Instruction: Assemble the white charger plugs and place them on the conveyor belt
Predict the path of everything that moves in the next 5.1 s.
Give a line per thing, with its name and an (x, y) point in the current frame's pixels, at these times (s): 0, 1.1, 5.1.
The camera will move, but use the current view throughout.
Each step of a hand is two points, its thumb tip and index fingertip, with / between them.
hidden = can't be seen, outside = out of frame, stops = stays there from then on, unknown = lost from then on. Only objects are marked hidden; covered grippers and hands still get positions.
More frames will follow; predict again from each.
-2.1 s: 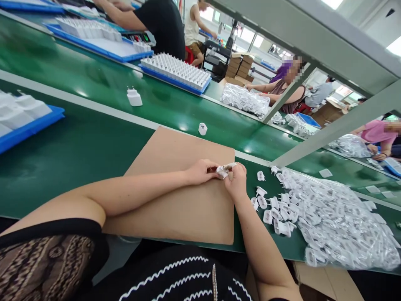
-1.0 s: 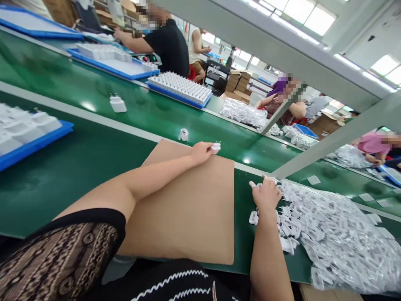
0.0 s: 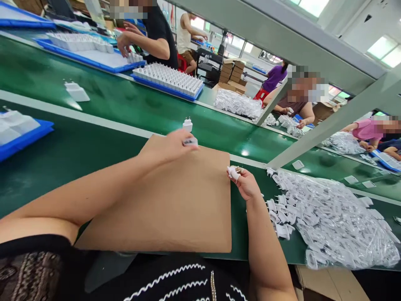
white charger body: (189, 142) (211, 179) (118, 107)
white two-pin plug cap: (232, 172) (228, 185) (114, 102)
left hand: (196, 146)/(191, 142) (217, 186)/(214, 185) (230, 178)/(229, 173)
right hand: (230, 172)/(231, 168) (222, 181)/(214, 177) unknown

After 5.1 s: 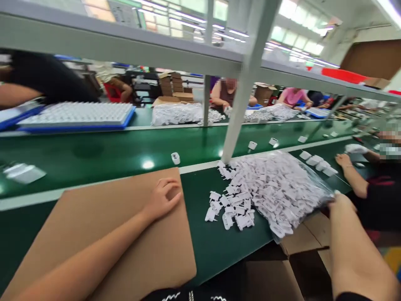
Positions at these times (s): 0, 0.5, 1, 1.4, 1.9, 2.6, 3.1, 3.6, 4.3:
white charger body: (175, 158) (175, 158) (165, 156) (168, 180) (166, 203) (156, 210) (150, 209) (152, 209) hidden
white two-pin plug cap: hidden hidden (212, 164) (182, 183) (176, 195) (161, 209) (160, 206) (164, 203) hidden
left hand: (179, 192)/(179, 187) (176, 185)/(174, 179) (160, 163)/(152, 154) (163, 187)/(150, 182) (154, 217)/(153, 207) (149, 216)/(149, 213) (149, 216)/(149, 213) (152, 216)/(156, 206) (142, 157)/(127, 146)

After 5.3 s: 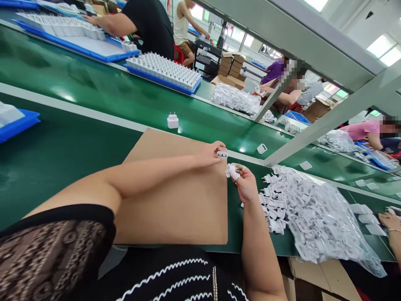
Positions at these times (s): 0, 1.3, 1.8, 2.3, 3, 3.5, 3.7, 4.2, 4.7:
white charger body: (221, 155) (199, 174) (174, 118) (39, 76) stops
white charger body: (261, 149) (261, 149) (261, 149) (261, 149) (226, 134) (204, 174) (200, 175) (194, 172) (191, 170)
white two-pin plug cap: (232, 171) (200, 172) (169, 113) (28, 65) stops
white two-pin plug cap: hidden hidden (222, 180) (207, 171) (235, 166) (206, 167) (177, 161) (161, 154) (163, 158)
left hand: (223, 160)/(226, 148) (211, 179)/(210, 173) (196, 128)/(191, 122) (235, 136)/(222, 127) (226, 141)/(230, 132) (210, 185)/(213, 171) (209, 184)/(211, 176) (209, 182)/(209, 179) (208, 183)/(208, 180)
right hand: (230, 170)/(231, 164) (214, 176)/(215, 163) (235, 174)/(236, 171) (223, 177)/(225, 172) (227, 171)/(227, 167) (219, 170)/(221, 165) (219, 171)/(220, 167) (219, 177)/(214, 169) (219, 178)/(208, 173)

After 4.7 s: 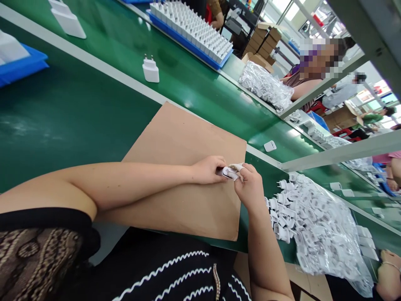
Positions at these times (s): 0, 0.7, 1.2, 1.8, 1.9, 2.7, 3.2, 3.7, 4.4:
white charger body: (226, 172) (223, 169) (224, 173) (226, 113) (223, 107) (211, 94) stops
white charger body: (270, 145) (270, 145) (270, 145) (270, 145) (270, 145) (242, 133) (231, 173) (228, 170) (224, 169)
white two-pin plug cap: (231, 173) (227, 167) (229, 175) (229, 110) (225, 104) (213, 87) stops
white two-pin plug cap: hidden hidden hidden (266, 214) (274, 207) (262, 185) (261, 175) (244, 170) (230, 170)
left hand: (228, 180)/(228, 177) (228, 179)/(226, 176) (229, 180)/(227, 177) (221, 118)/(220, 113) (219, 115)/(217, 107) (236, 136)/(242, 132) (227, 178)/(227, 171) (226, 176)/(226, 172) (227, 177)/(225, 174)
right hand: (240, 178)/(229, 169) (239, 177)/(229, 174) (238, 178)/(229, 175) (262, 207)/(254, 199) (267, 200)/(260, 195) (242, 174)/(239, 166) (246, 174)/(245, 163) (240, 166)/(236, 163) (234, 173)/(228, 166)

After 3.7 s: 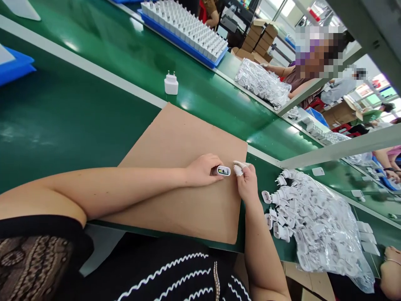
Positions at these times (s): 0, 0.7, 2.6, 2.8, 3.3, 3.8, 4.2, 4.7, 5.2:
white charger body: (223, 171) (216, 170) (271, 143) stops
white charger body: hidden hidden (290, 160) (290, 160) (280, 150) (274, 144) (250, 182) (231, 172) (225, 169)
white two-pin plug cap: (238, 170) (223, 171) (279, 142) stops
white two-pin plug cap: hidden hidden (260, 183) (259, 185) (265, 186) (292, 184) (274, 182) (236, 172) (231, 171)
right hand: (237, 166)/(233, 162) (231, 173)/(224, 166) (247, 178)/(245, 171) (245, 180)/(243, 172) (248, 180)/(245, 174) (267, 170)/(263, 164) (253, 173)/(251, 164) (238, 173)/(232, 166) (238, 176)/(230, 174)

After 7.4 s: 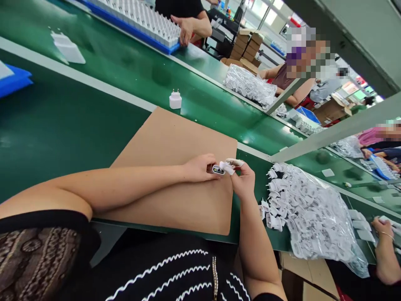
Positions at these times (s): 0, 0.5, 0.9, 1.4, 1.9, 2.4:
white charger body: (217, 170) (219, 173) (220, 171) (221, 176) (225, 172) (230, 166)
white two-pin plug cap: (227, 167) (218, 170) (219, 170) (218, 169) (217, 167) (220, 169)
right hand: (226, 166)/(227, 161) (226, 172)/(218, 166) (226, 170)/(220, 162) (226, 172)/(217, 165) (225, 172)/(217, 164) (221, 171)/(221, 161)

